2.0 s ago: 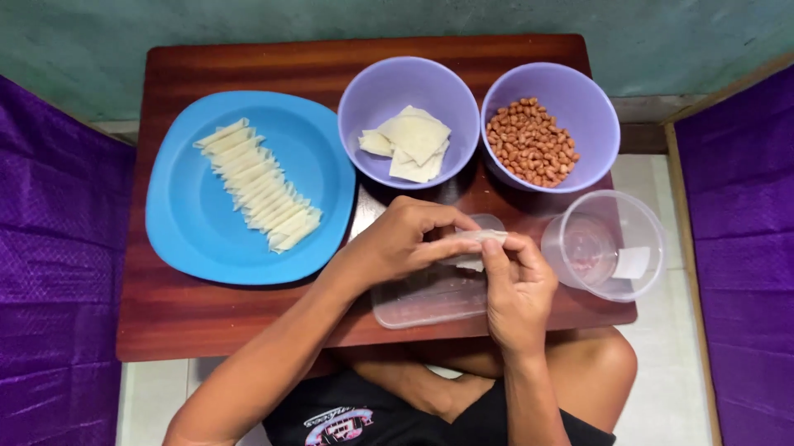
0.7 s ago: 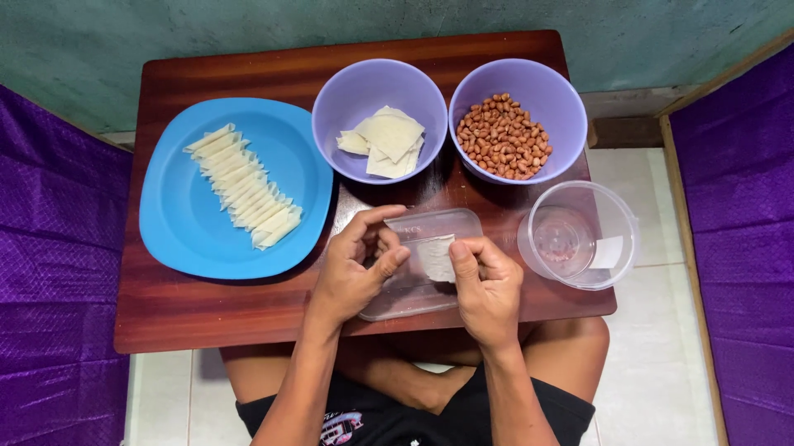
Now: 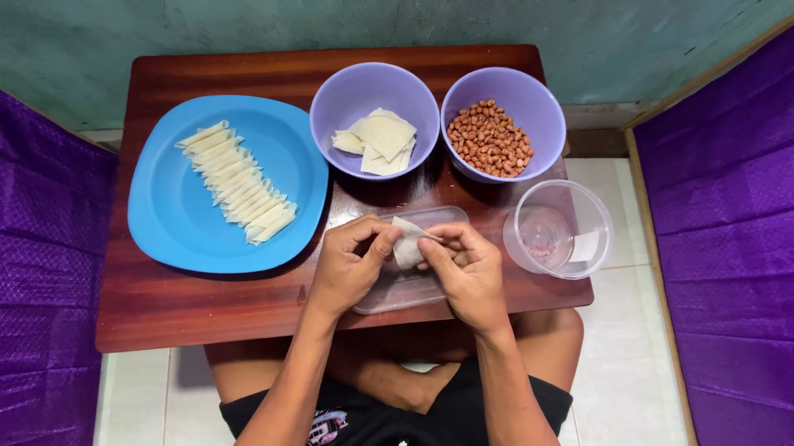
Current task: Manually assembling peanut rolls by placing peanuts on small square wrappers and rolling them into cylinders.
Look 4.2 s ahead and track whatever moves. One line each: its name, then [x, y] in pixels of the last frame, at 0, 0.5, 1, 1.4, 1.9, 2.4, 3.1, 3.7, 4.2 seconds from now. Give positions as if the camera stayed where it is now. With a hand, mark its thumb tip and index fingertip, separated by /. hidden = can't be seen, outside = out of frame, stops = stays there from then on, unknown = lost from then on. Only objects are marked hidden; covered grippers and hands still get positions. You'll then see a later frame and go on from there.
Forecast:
thin white wrapper rolled into a peanut roll: [409, 243] [412, 217] [411, 240] [395, 264] [402, 250] [408, 251] [420, 260] stops
left hand: [403, 229]/[406, 249] [404, 201]/[403, 219] [410, 257]/[399, 259] [393, 229]/[389, 211] [378, 247]/[388, 242] [406, 302]/[395, 264] [439, 221]/[444, 205] [468, 167]/[464, 141] [469, 168]/[464, 143]
right hand: [422, 242]/[422, 234] [427, 210]/[426, 178] [429, 249]/[421, 232] [416, 254]/[421, 249] [418, 257]/[413, 254] [418, 262]/[417, 259] [503, 193]/[485, 188] [491, 138]/[484, 121] [518, 134]/[506, 135]

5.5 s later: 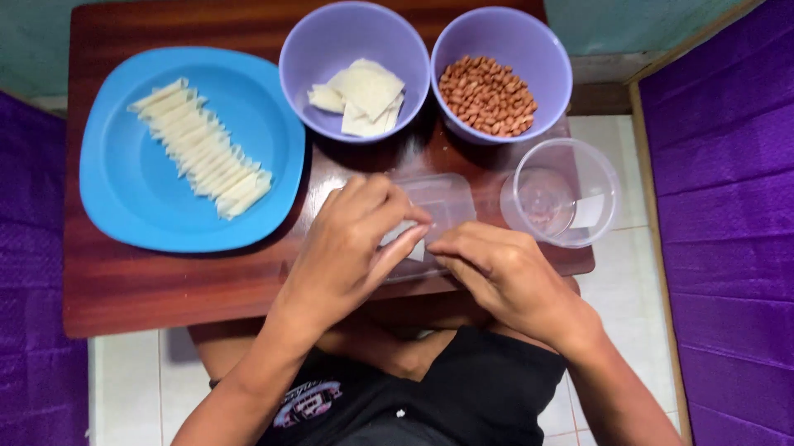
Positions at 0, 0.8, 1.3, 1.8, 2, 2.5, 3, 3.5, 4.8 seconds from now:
thin white wrapper rolled into a peanut roll: [411, 239] [400, 215] [403, 217] [394, 215] [394, 213] [398, 222] [395, 217] stops
left hand: [423, 232]/[420, 221] [392, 246]/[396, 239] [393, 248]/[396, 242] [399, 249]/[398, 238] [397, 245]/[396, 238] [398, 245]/[393, 243] [393, 247]/[390, 230] [396, 243]/[395, 236] [396, 237]/[393, 237]
right hand: [447, 264]/[434, 249] [402, 235]/[400, 234] [410, 244]/[402, 238] [400, 235]/[406, 239] [400, 237]/[407, 238] [409, 256]/[404, 253] [403, 239]/[401, 236] [402, 236]/[403, 236] [406, 234]/[404, 229]

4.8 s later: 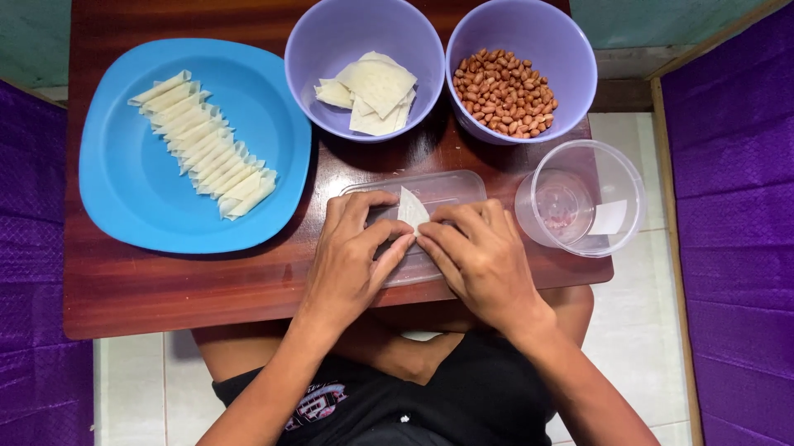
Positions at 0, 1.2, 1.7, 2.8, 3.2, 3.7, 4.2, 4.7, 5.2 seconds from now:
thin white wrapper rolled into a peanut roll: [412, 212] [418, 211] [415, 217] [411, 210] [408, 214] [395, 218] [420, 228] [413, 225] [412, 228]
left hand: [412, 237]/[409, 236] [413, 233]/[411, 226] [415, 234]/[407, 235] [410, 226]/[406, 220] [406, 222]/[401, 210] [375, 205]/[381, 191] [420, 238]/[427, 221] [420, 237]/[416, 231] [427, 242]/[416, 233]
right hand: [423, 234]/[420, 229] [422, 228]/[422, 227] [423, 232]/[423, 230] [420, 221]/[419, 220] [419, 218]/[416, 217] [414, 217]/[410, 215] [425, 233]/[410, 245] [423, 243]/[420, 227] [424, 244]/[419, 237]

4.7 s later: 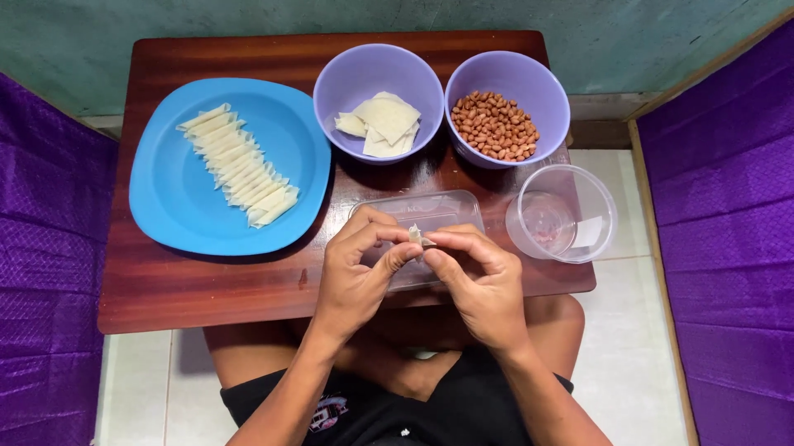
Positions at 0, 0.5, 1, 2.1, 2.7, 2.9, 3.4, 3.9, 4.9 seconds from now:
thin white wrapper rolled into a peanut roll: [416, 237] [415, 240] [414, 259] [434, 237] [440, 236] [429, 239] [425, 260] [420, 256] [406, 243]
left hand: [422, 247]/[419, 242] [429, 251]/[418, 244] [432, 283]/[426, 238] [432, 263]/[432, 258] [422, 245]/[416, 215] [433, 258]/[435, 228] [429, 251]/[430, 240] [409, 237]/[413, 228] [403, 268]/[403, 262]
right hand: [424, 253]/[422, 239] [426, 253]/[422, 247] [417, 271]/[404, 266] [440, 242]/[429, 247] [446, 238]/[434, 234] [434, 251]/[425, 248] [431, 261]/[422, 258] [427, 261]/[419, 255] [414, 252]/[404, 245]

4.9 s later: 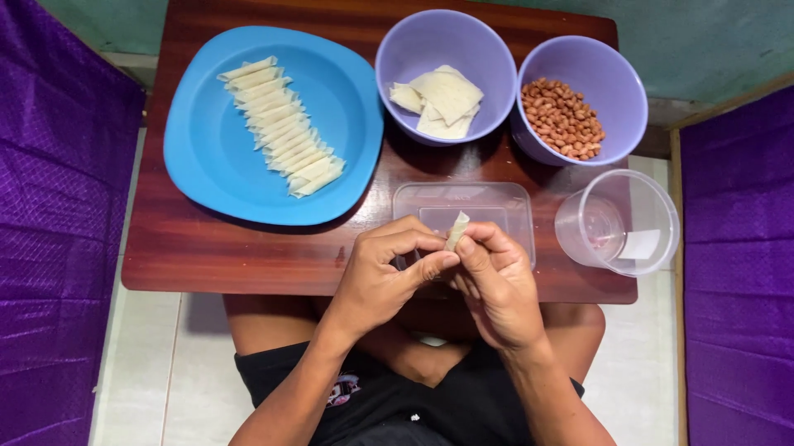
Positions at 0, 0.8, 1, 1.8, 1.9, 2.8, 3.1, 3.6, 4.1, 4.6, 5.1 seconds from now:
thin white wrapper rolled into a peanut roll: [457, 232] [212, 51] [215, 51] [216, 52] [214, 49] [224, 55] stops
thin white square wrapper: [448, 93] [448, 93] [448, 93] [448, 93] [448, 93] [448, 93] [448, 93] [429, 91] [423, 93] [421, 80] [437, 73]
left hand: [456, 258]/[455, 252] [188, 57]/[190, 45] [203, 64]/[200, 51] [204, 62]/[196, 47] [204, 60]/[195, 49] [340, 93]/[347, 80] [399, 80]/[408, 65] [397, 80]/[405, 75] [392, 84]/[399, 77] [397, 85]/[405, 54] [439, 77]/[446, 58]
right hand: [461, 243]/[451, 234] [240, 37]/[248, 47] [233, 36]/[239, 43] [237, 36]/[228, 36] [233, 33]/[222, 30] [455, 86]/[458, 69] [454, 98]/[467, 99] [448, 82]/[452, 68] [441, 79]/[443, 82] [447, 67]/[455, 69] [457, 88]/[450, 62]

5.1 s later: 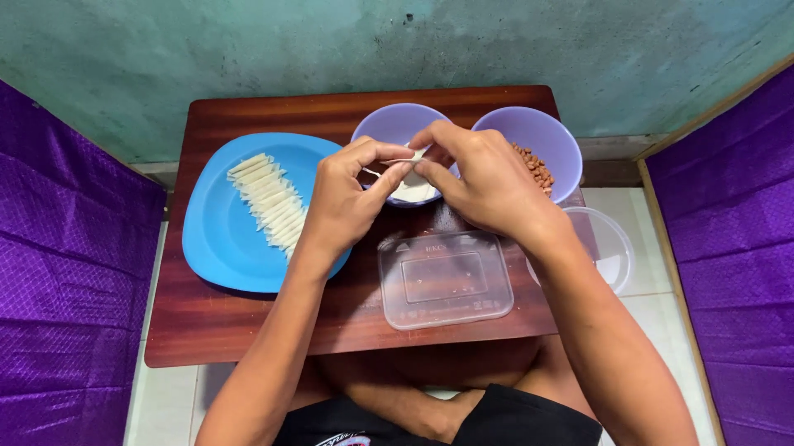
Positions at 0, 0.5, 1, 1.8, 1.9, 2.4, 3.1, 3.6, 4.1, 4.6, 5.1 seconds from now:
thin white square wrapper: [411, 160] [417, 138] [428, 157] [421, 153] [424, 153] [420, 159] [418, 162] [414, 166] [411, 168] stops
left hand: [410, 165]/[413, 152] [404, 132]/[411, 122] [411, 159]/[417, 138] [414, 160]/[413, 154] [414, 161]/[415, 149] [414, 158]/[420, 148] [415, 161]/[417, 152] [414, 158]/[412, 159] [401, 149]/[402, 153] stops
right hand: [425, 171]/[417, 153] [440, 140]/[426, 132] [443, 145]/[444, 127] [435, 150]/[430, 151] [437, 148]/[431, 155] [426, 161]/[424, 162] [427, 162]/[423, 166] [421, 165]/[419, 167] [423, 163]/[421, 161] [424, 160]/[422, 159] [416, 164]/[423, 149]

